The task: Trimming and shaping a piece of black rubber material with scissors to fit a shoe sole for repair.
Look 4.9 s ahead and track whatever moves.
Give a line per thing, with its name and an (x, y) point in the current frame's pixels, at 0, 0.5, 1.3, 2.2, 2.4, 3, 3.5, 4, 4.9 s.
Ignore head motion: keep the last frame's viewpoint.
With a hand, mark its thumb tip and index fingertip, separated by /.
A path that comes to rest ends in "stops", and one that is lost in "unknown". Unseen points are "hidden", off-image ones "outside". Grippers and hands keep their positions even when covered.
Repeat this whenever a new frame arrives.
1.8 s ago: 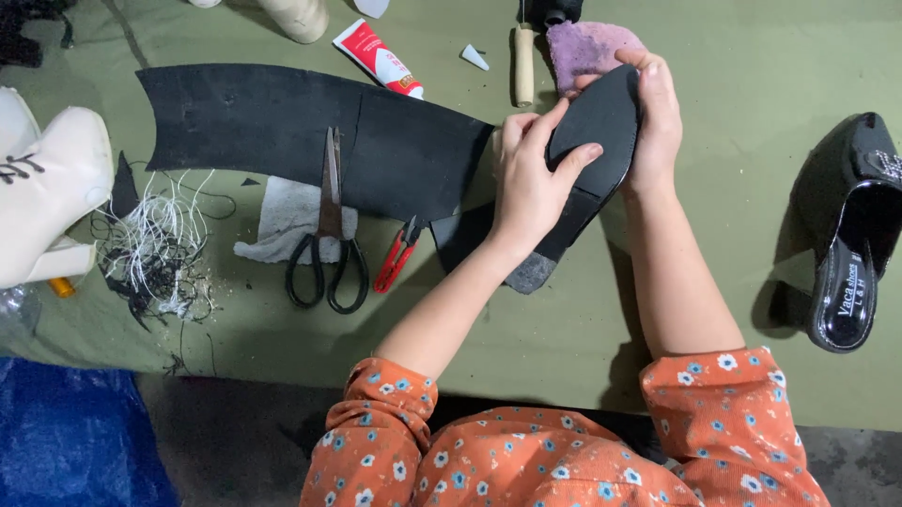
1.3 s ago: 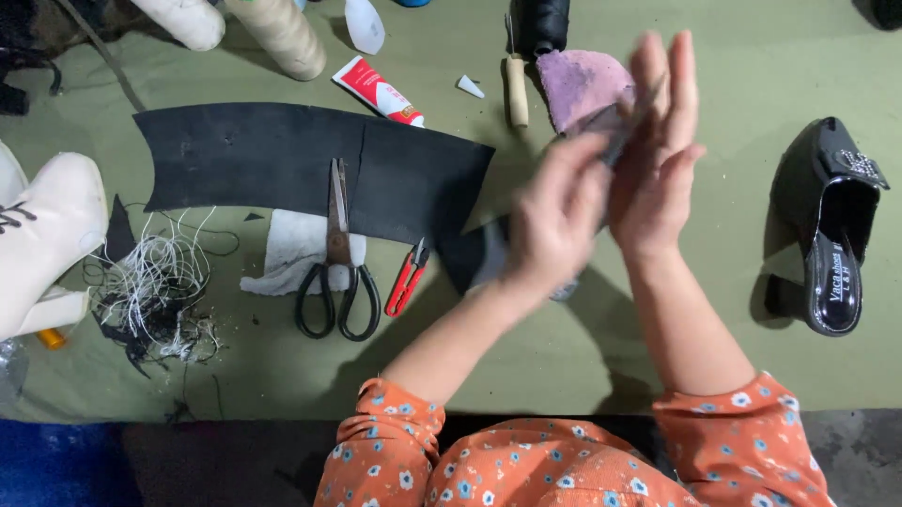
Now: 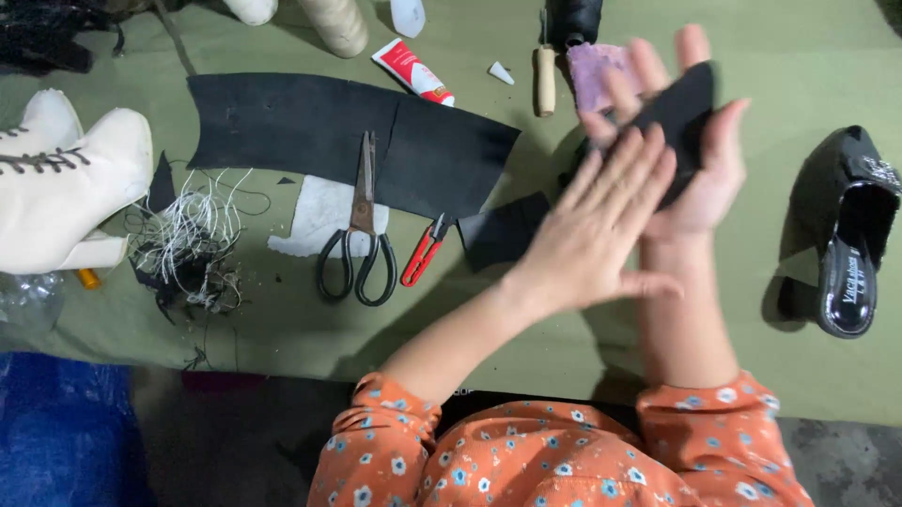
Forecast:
black patent heeled mule: (578, 166) (614, 177) (727, 149) stops
pointed black rubber sole piece: (674, 127) (840, 228) (742, 266) (568, 198) (579, 182) (571, 200) (585, 215) (582, 165) (579, 203)
red thread snips: (424, 251) (424, 251) (435, 224) (474, 249) (467, 229) (507, 199) (512, 195) (491, 219) (491, 219)
large black-handled scissors: (362, 221) (362, 221) (362, 221) (362, 221) (362, 221) (362, 221) (362, 221) (358, 219) (382, 255)
left hand: (683, 290)/(669, 157) (592, 265)/(583, 214) (467, 263)/(455, 229) (482, 253)/(479, 249) (486, 234)/(489, 233) (531, 215)/(523, 216) (510, 225)/(500, 200) (391, 258)/(379, 230) (406, 276)/(391, 239)
right hand: (742, 101)/(688, 33) (881, 222)/(888, 197) (777, 214)/(738, 249) (598, 188)/(594, 179) (610, 170)/(604, 162) (642, 173)/(641, 150) (574, 204)/(580, 190) (579, 153)/(563, 127) (557, 194)/(564, 184)

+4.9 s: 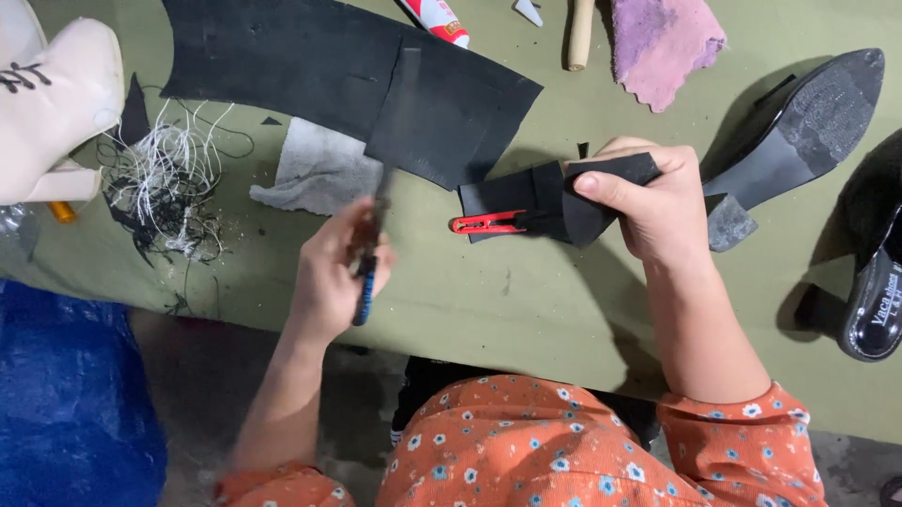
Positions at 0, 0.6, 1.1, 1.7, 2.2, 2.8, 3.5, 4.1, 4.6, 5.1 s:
black patent heeled mule: (789, 141) (789, 141) (789, 141) (789, 141) (789, 141) (789, 141) (789, 141) (789, 141) (765, 156) (758, 156)
pointed black rubber sole piece: (599, 194) (599, 215) (595, 219) (600, 217) (590, 228) (567, 237) (669, 140) (570, 307) (397, 161) (422, 187)
large black-handled scissors: (372, 225) (493, 217) (494, 224) (499, 219) (502, 229) (499, 220) (290, 200) stops
left hand: (395, 254)/(381, 211) (422, 265)/(480, 176) (416, 261)/(474, 188) (415, 243)/(479, 190) (432, 249)/(482, 189) (468, 271)/(482, 196) (300, 238)/(248, 188) (548, 275)/(554, 209) (391, 202)/(359, 155) (405, 226)/(397, 182)
right hand: (575, 181)/(585, 170) (557, 219)/(574, 192) (567, 218)/(573, 199) (575, 214)/(580, 200) (567, 224)/(571, 207) (541, 220)/(550, 227) (708, 132)/(713, 100) (544, 257)/(555, 227) (854, 79)/outside (841, 87)/(858, 85)

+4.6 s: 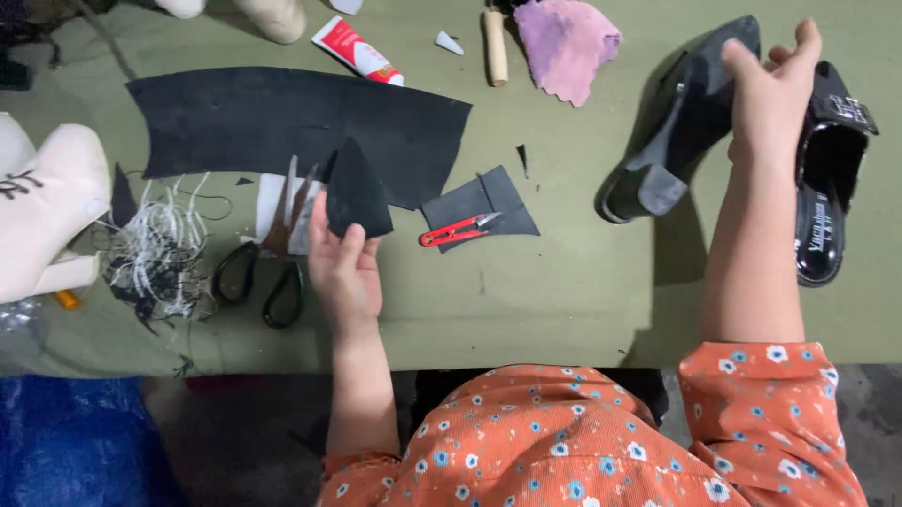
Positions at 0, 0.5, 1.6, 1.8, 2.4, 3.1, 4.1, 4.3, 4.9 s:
black patent heeled mule: (684, 124) (670, 124) (738, 174) stops
pointed black rubber sole piece: (357, 190) (385, 210) (429, 291) (411, 289) (534, 139) (542, 130) (538, 131) (540, 130) (546, 132)
rectangular black rubber offcut: (479, 208) (479, 208) (474, 222) (495, 191) (548, 101) (546, 107) (545, 109) (548, 107) (557, 108)
left hand: (357, 227)/(323, 192) (375, 246)/(363, 209) (432, 266)/(419, 259) (410, 266)/(393, 261) (495, 164)/(474, 156) (497, 163)/(482, 157) (500, 165)/(483, 167) (501, 164)/(486, 168) (491, 164)/(479, 155)
right hand: (732, 45)/(806, 23) (715, 53)/(730, 49) (479, 223)/(465, 164) (510, 179)/(517, 165) (570, 140)/(564, 98) (574, 142)/(574, 97) (565, 149)/(569, 103) (565, 151)/(570, 104) (566, 146)/(578, 101)

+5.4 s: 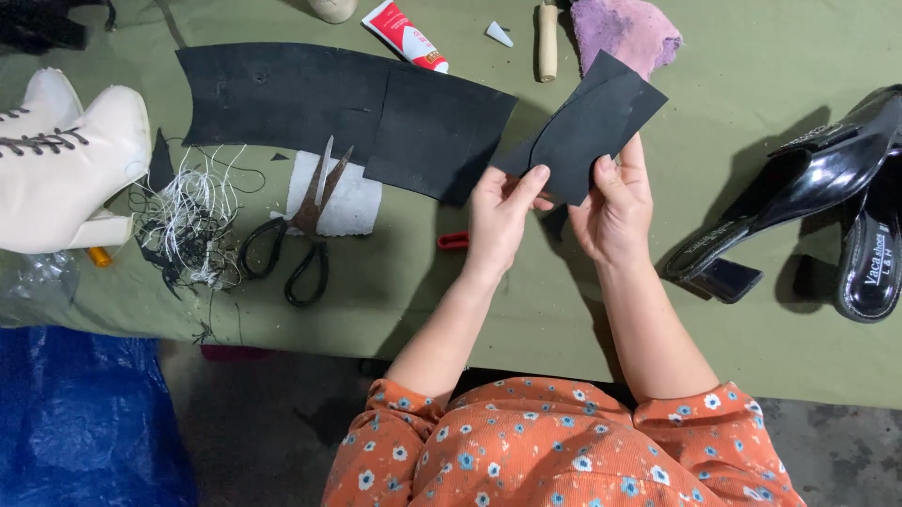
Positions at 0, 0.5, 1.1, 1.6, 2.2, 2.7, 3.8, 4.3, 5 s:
pointed black rubber sole piece: (584, 138) (591, 141) (582, 134) (563, 129) (561, 133) (551, 124) (556, 130) (567, 128) (570, 132)
rectangular black rubber offcut: (592, 115) (600, 119) (586, 115) (565, 111) (563, 115) (553, 107) (566, 103) (573, 106) (576, 110)
left hand: (546, 169)/(539, 159) (548, 168)/(541, 160) (541, 169)/(535, 178) (525, 166)/(520, 168) (523, 166)/(525, 174) (516, 160)/(518, 163) (542, 188)/(534, 166) (536, 180)/(538, 172) (529, 171)/(536, 191)
right hand: (602, 156)/(624, 108) (651, 156)/(626, 119) (629, 91)/(609, 83) (562, 113)/(561, 119) (612, 94)/(586, 85) (563, 121)/(564, 91) (567, 116)/(582, 86) (573, 118)/(588, 85) (605, 95)/(591, 81)

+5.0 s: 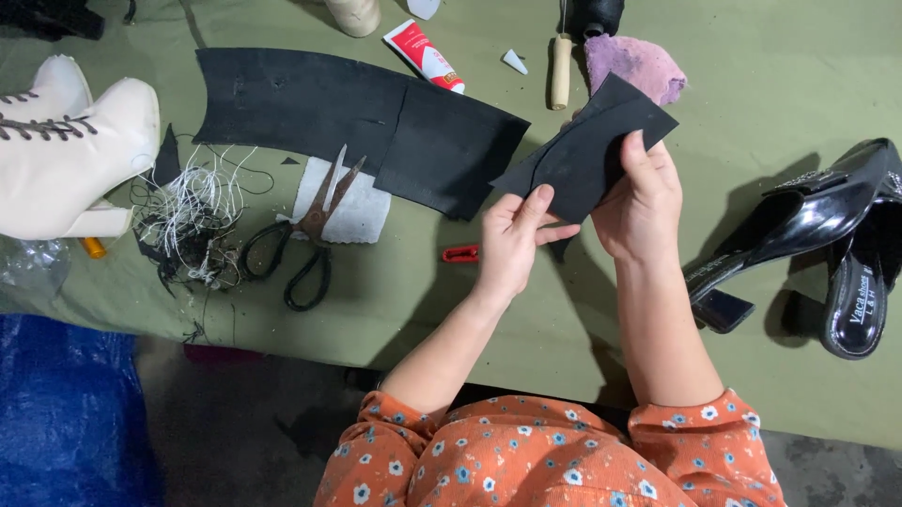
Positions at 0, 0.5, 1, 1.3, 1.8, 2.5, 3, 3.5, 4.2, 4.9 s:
pointed black rubber sole piece: (588, 158) (591, 163) (597, 161) (600, 161) (596, 161) (588, 157) (577, 151) (569, 141) (602, 136) (614, 128)
large black-handled scissors: (311, 225) (311, 225) (311, 225) (311, 225) (311, 225) (311, 225) (311, 225) (311, 225) (312, 225) (315, 243)
rectangular black rubber offcut: (595, 138) (596, 144) (601, 142) (604, 140) (602, 137) (593, 134) (582, 128) (579, 116) (611, 114) (632, 103)
left hand: (543, 192)/(548, 212) (543, 200)/(552, 221) (553, 199)/(561, 221) (558, 203)/(566, 217) (568, 203)/(539, 232) (558, 206)/(559, 204) (551, 198)/(552, 197) (541, 198)/(544, 191) (325, 276)/(298, 252) (299, 297)/(281, 230)
right hand: (627, 127)/(613, 113) (644, 117)/(614, 114) (645, 113)/(624, 119) (651, 111)/(629, 116) (654, 111)/(632, 117) (634, 111)/(604, 109) (585, 138)/(583, 138) (632, 137)/(589, 111) (595, 123)/(604, 122) (621, 108)/(634, 110)

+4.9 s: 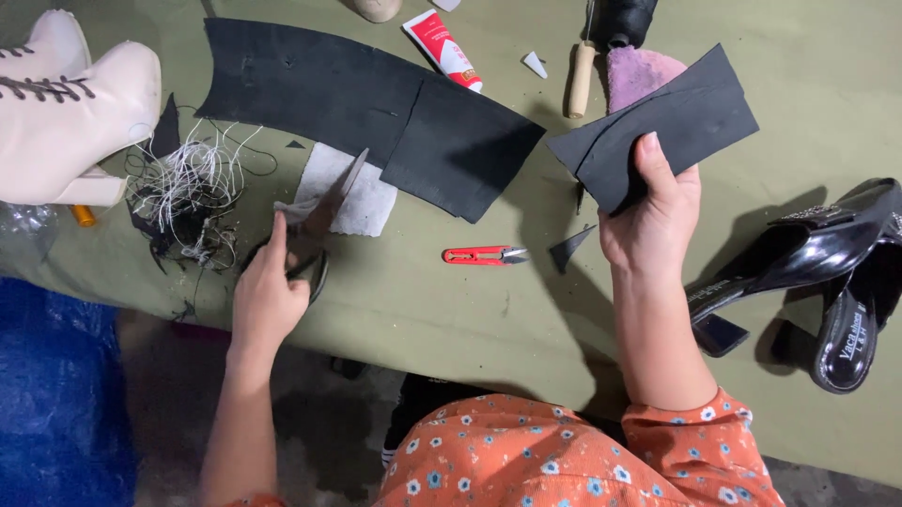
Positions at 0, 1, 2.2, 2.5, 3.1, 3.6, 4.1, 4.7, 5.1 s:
pointed black rubber sole piece: (637, 145) (668, 158) (656, 161) (656, 163) (641, 171) (645, 172) (620, 160) (616, 183) (605, 218)
large black-handled scissors: (313, 230) (541, 229) (532, 231) (532, 230) (524, 228) (524, 229) (514, 231) (328, 239) (298, 236)
rectangular black rubber offcut: (660, 121) (695, 135) (685, 144) (685, 144) (667, 149) (672, 151) (639, 137) (609, 167) (575, 214)
left hand: (292, 283)/(279, 213) (518, 291)/(527, 190) (505, 285)/(528, 197) (500, 285)/(524, 203) (502, 286)/(508, 189) (497, 277)/(518, 197) (490, 285)/(508, 207) (331, 283)/(304, 230) (312, 276)/(270, 221)
right hand: (647, 125)/(660, 129) (683, 144)/(693, 141) (667, 148)/(686, 142) (667, 148)/(685, 145) (640, 153)/(661, 147) (648, 155)/(666, 152) (622, 146)/(635, 146) (615, 186)/(632, 176) (625, 216)/(642, 216)

